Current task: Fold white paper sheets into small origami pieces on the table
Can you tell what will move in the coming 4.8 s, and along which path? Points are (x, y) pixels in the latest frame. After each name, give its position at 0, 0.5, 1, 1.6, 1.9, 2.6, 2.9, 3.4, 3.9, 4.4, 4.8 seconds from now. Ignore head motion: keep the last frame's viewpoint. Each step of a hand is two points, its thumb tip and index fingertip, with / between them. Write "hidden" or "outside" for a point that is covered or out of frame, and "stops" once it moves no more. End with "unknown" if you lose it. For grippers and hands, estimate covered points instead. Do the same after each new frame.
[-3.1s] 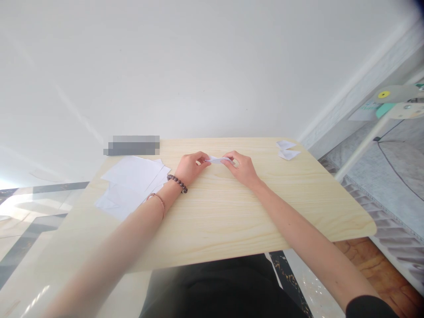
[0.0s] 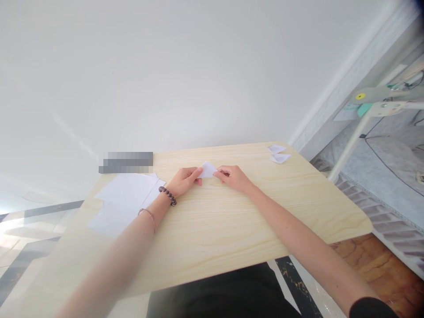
folded white origami paper: (208, 170) (207, 168) (209, 168) (207, 174) (208, 175) (209, 170) (206, 179) (208, 174) (209, 172) (214, 173) (215, 174)
left hand: (202, 170)/(202, 183) (198, 166)/(203, 182) (203, 172)/(205, 180) (208, 177)/(207, 181) (208, 176)/(206, 183) (205, 174)/(205, 185) (209, 180)/(208, 185) (210, 183)/(208, 163) (212, 183)/(206, 167) (212, 186)/(209, 168) (206, 173)/(209, 170)

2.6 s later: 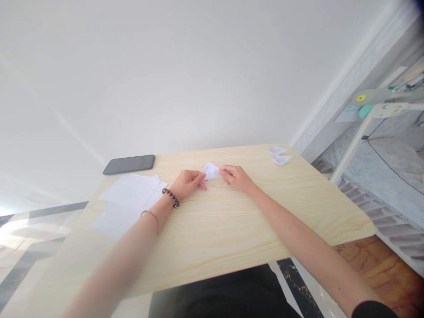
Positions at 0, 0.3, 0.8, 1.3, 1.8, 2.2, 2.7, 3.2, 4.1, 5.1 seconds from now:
folded white origami paper: (211, 171) (207, 180) (210, 176) (210, 173) (215, 174) (216, 175) (208, 180) (207, 180) (207, 181) (208, 186)
left hand: (207, 175)/(207, 186) (210, 181)/(209, 186) (212, 184)/(210, 165) (213, 184)/(207, 168) (214, 187)/(210, 169) (208, 174)/(211, 171) (207, 170)/(209, 185) (206, 171)/(204, 181) (205, 171)/(207, 181) (208, 176)/(209, 180)
right hand: (221, 172)/(225, 182) (217, 179)/(217, 185) (218, 174)/(223, 182) (216, 180)/(215, 180) (220, 176)/(220, 179) (219, 176)/(224, 179) (212, 180)/(217, 182) (216, 178)/(214, 175) (219, 178)/(216, 178) (214, 179)/(216, 184)

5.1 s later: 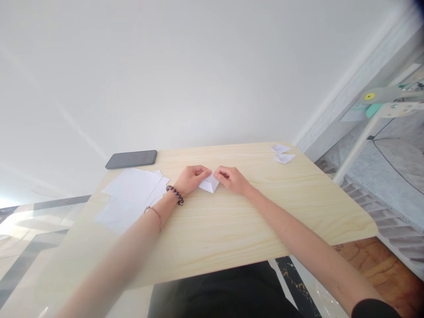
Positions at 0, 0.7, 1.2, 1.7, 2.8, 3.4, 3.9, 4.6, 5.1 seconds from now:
folded white origami paper: (210, 183) (212, 175) (214, 177) (213, 176) (215, 178) (214, 176) (212, 172) stops
left hand: (211, 173)/(211, 177) (208, 169)/(211, 174) (211, 173)/(213, 173) (214, 182)/(213, 182) (216, 182)/(212, 185) (217, 184)/(213, 185) (211, 171)/(211, 175) (206, 166)/(209, 175) (213, 177)/(210, 177)
right hand: (217, 176)/(218, 181) (220, 170)/(222, 176) stops

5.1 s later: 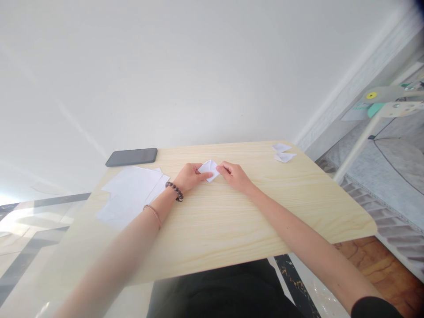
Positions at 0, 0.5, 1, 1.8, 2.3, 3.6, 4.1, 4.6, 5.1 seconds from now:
folded white origami paper: (209, 170) (212, 172) (214, 175) (214, 177) (216, 178) (216, 174) (214, 173) stops
left hand: (213, 175)/(210, 175) (213, 180)/(212, 166) (212, 182)/(212, 173) (213, 180)/(213, 175) (210, 175)/(210, 178) (211, 175)/(212, 174) (212, 172)/(212, 170) (211, 171)/(208, 171) (210, 169)/(208, 167)
right hand: (219, 168)/(224, 176) (220, 170)/(223, 174) (219, 179)/(215, 173) (221, 175)/(216, 174) (221, 172)/(222, 177) (221, 166)/(222, 171) (221, 166)/(221, 171) (219, 167)/(220, 172) (218, 168)/(220, 172)

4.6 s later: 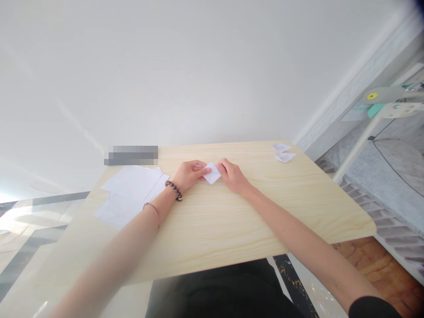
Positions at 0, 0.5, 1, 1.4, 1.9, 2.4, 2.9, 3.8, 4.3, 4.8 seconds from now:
left hand: (211, 170)/(208, 170) (210, 169)/(208, 166) (211, 170)/(210, 167) (213, 173)/(212, 171) (210, 169)/(210, 172) (210, 168)/(211, 172) (213, 174)/(212, 176) (212, 175)/(212, 178) stops
right hand: (219, 166)/(220, 171) (219, 168)/(220, 171) (218, 168)/(221, 168) (216, 173)/(218, 172) (214, 173)/(215, 175) (216, 172)/(216, 177) (215, 174)/(217, 178) (216, 176)/(217, 179) (217, 175)/(217, 178) (217, 176)/(223, 184)

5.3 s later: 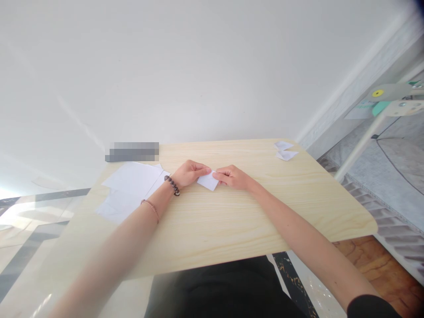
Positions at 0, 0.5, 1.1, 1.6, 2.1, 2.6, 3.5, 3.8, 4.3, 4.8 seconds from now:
folded white origami paper: (209, 180) (209, 179) (213, 176) (212, 174) (210, 169) (211, 170) (212, 160) (213, 161) (213, 169) (213, 168)
left hand: (211, 171)/(211, 179) (212, 170)/(212, 175) (212, 172)/(211, 179) (209, 166)/(212, 172) (210, 166)/(212, 168) (212, 169)/(212, 172) (209, 164)/(209, 163) (207, 163)/(208, 160) (206, 170)/(211, 170) (209, 170)/(211, 168)
right hand: (215, 176)/(225, 184) (217, 174)/(225, 181) (219, 169)/(228, 177) (220, 173)/(226, 179) (219, 169)/(224, 179) (219, 168)/(223, 177) (220, 166)/(219, 159) (221, 167)/(219, 158) (222, 169)/(217, 170) (220, 169)/(217, 171)

